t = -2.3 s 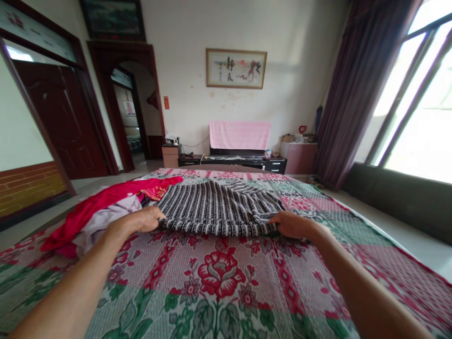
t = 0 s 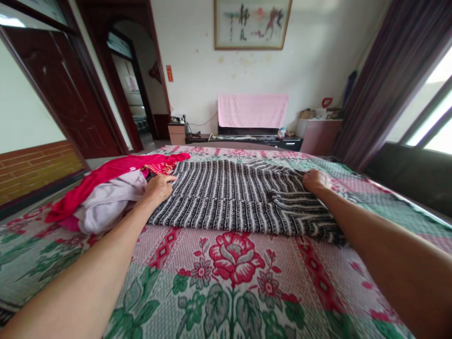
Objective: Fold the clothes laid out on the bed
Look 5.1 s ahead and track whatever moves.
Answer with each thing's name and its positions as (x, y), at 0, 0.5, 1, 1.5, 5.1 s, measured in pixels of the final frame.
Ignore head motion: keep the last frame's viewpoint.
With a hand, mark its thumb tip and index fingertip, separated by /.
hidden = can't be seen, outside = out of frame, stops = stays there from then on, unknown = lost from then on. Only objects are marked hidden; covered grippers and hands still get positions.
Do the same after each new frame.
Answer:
left hand: (170, 183)/(175, 180) (181, 183)/(183, 178) (196, 194)/(196, 187) (200, 199)/(198, 197) (181, 177)/(181, 176)
right hand: (306, 176)/(306, 176) (299, 174)/(299, 170) (272, 195)/(269, 188) (287, 201)/(288, 203) (273, 201)/(266, 195)

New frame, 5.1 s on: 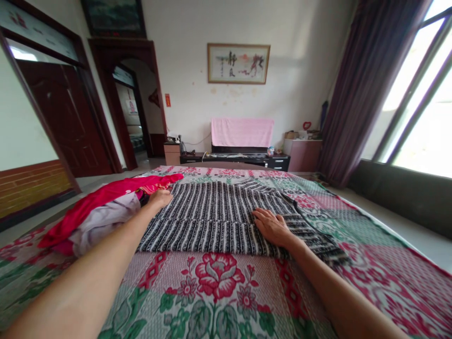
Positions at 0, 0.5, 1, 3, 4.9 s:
left hand: (173, 198)/(173, 196) (174, 201)/(169, 197) (177, 195)/(179, 190) (176, 186)/(180, 183) (168, 208)/(173, 207)
right hand: (256, 219)/(250, 213) (256, 219)/(251, 214) (255, 218)/(251, 213) (255, 219)/(251, 214) (276, 189)/(277, 187)

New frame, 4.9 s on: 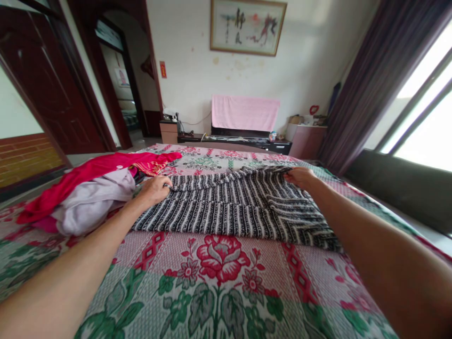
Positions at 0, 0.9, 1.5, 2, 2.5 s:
left hand: (166, 188)/(171, 187) (161, 191)/(167, 191) (161, 184)/(163, 181) (159, 188)/(164, 186) (165, 180)/(162, 185)
right hand: (283, 172)/(284, 171) (274, 182)/(274, 179) (295, 171)/(290, 175) (296, 187)/(296, 192) (300, 187)/(303, 194)

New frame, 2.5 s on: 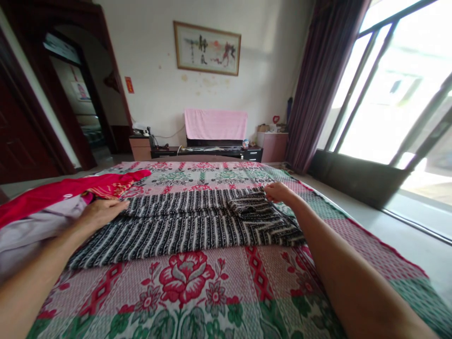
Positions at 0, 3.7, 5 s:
left hand: (128, 202)/(124, 208) (111, 215)/(112, 211) (155, 210)/(151, 202)
right hand: (262, 190)/(265, 197) (215, 213)/(209, 211) (239, 199)/(234, 200)

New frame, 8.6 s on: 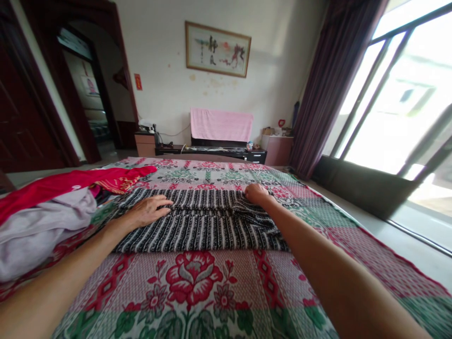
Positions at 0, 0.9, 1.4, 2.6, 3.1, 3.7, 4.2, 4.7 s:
left hand: (168, 209)/(172, 204) (171, 207)/(174, 203) (171, 207)/(173, 203) (170, 208)/(173, 203) (170, 208)/(173, 203) (236, 215)/(241, 203) (235, 219)/(244, 209) (236, 219)/(242, 211)
right hand: (247, 197)/(244, 196) (275, 185)/(272, 183) (263, 191)/(262, 182) (254, 192)/(239, 189) (263, 194)/(259, 194) (265, 205)/(262, 200) (272, 200)/(263, 192) unknown

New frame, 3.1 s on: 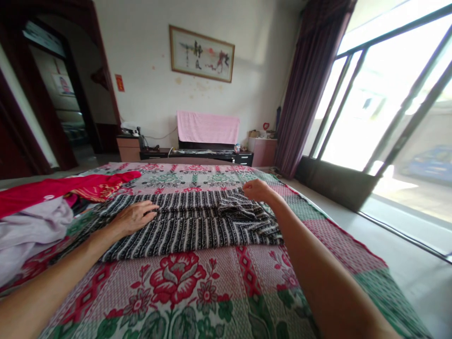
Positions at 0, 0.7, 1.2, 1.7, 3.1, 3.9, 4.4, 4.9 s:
black and white striped knit sweater: (183, 219) (182, 219) (182, 218) hidden (181, 220) (192, 217) stops
left hand: (155, 212)/(158, 208) (220, 215)/(226, 203) (220, 219)/(228, 209) (221, 220)/(227, 211) (221, 220)/(230, 210) (214, 214)/(207, 208) (161, 221)/(157, 210) (123, 225)/(121, 215)
right hand: (246, 194)/(242, 194) (248, 205)/(245, 200) (254, 199)/(246, 192) unknown

